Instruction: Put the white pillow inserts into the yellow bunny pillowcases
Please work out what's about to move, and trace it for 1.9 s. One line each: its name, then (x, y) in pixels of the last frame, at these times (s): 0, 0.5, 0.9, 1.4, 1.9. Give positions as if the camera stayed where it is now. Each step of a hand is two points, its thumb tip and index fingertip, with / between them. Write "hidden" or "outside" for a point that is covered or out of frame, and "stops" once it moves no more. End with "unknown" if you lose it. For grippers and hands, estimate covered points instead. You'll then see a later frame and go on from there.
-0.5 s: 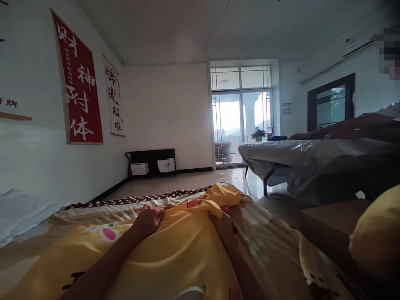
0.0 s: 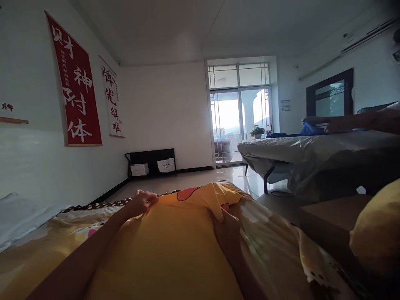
yellow bunny pillowcase with white insert: (159, 248) (156, 252) (169, 255) (165, 252) (156, 244)
left hand: (158, 199)/(151, 206) (153, 204)/(140, 209) (207, 200)/(200, 205) (184, 176)/(181, 184) (149, 165)/(149, 173)
right hand: (209, 209)/(216, 224) (215, 204)/(218, 220) (214, 204)/(218, 219) (202, 239)/(217, 244) (200, 217)/(198, 227)

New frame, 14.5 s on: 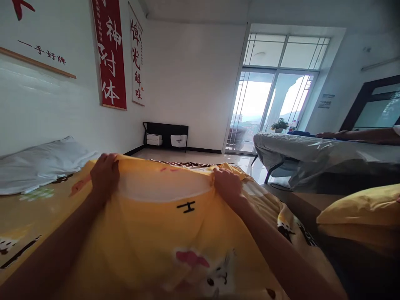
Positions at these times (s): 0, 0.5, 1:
yellow bunny pillowcase with white insert: (169, 233) (162, 232) (161, 213)
left hand: (116, 159)/(118, 157) (135, 192)/(134, 194) (191, 206)/(194, 205)
right hand: (219, 174)/(215, 173) (211, 198)/(209, 194) unknown

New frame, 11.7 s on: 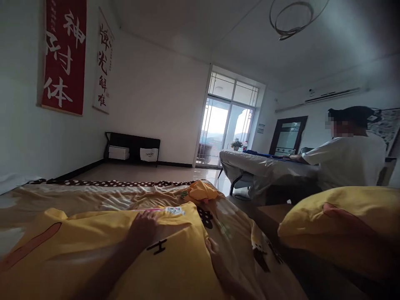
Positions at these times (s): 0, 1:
yellow bunny pillowcase with white insert: (122, 254) (115, 263)
left hand: (152, 220)/(155, 220) (133, 250)/(128, 262)

